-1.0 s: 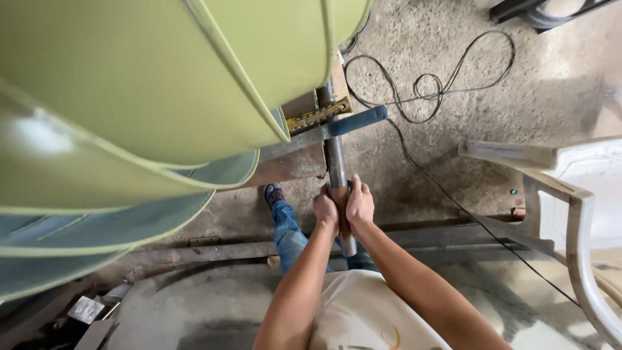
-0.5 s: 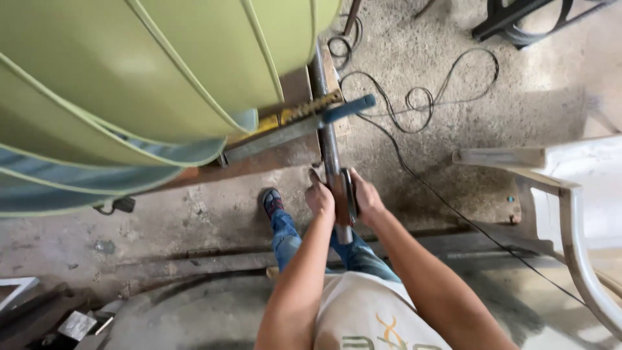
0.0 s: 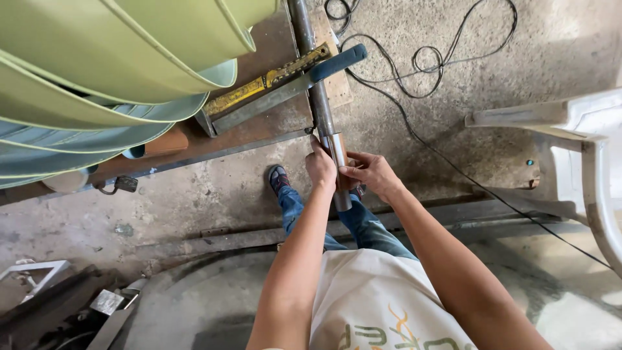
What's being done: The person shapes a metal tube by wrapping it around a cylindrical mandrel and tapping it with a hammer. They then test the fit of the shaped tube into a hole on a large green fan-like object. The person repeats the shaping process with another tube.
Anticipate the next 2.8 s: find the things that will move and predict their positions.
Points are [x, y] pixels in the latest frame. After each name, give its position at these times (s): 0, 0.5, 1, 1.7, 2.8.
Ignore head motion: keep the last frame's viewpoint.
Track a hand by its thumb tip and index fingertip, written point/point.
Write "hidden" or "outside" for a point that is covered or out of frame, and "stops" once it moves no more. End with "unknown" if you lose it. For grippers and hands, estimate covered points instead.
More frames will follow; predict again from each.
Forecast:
left hand: [312, 135]/[330, 153] [311, 138]/[324, 154] [310, 138]/[322, 152] [306, 140]/[320, 156] [361, 163]/[329, 156]
right hand: [342, 170]/[340, 155] [342, 168]/[342, 154] [340, 171]/[341, 155] [341, 177]/[342, 150] [331, 156]/[337, 152]

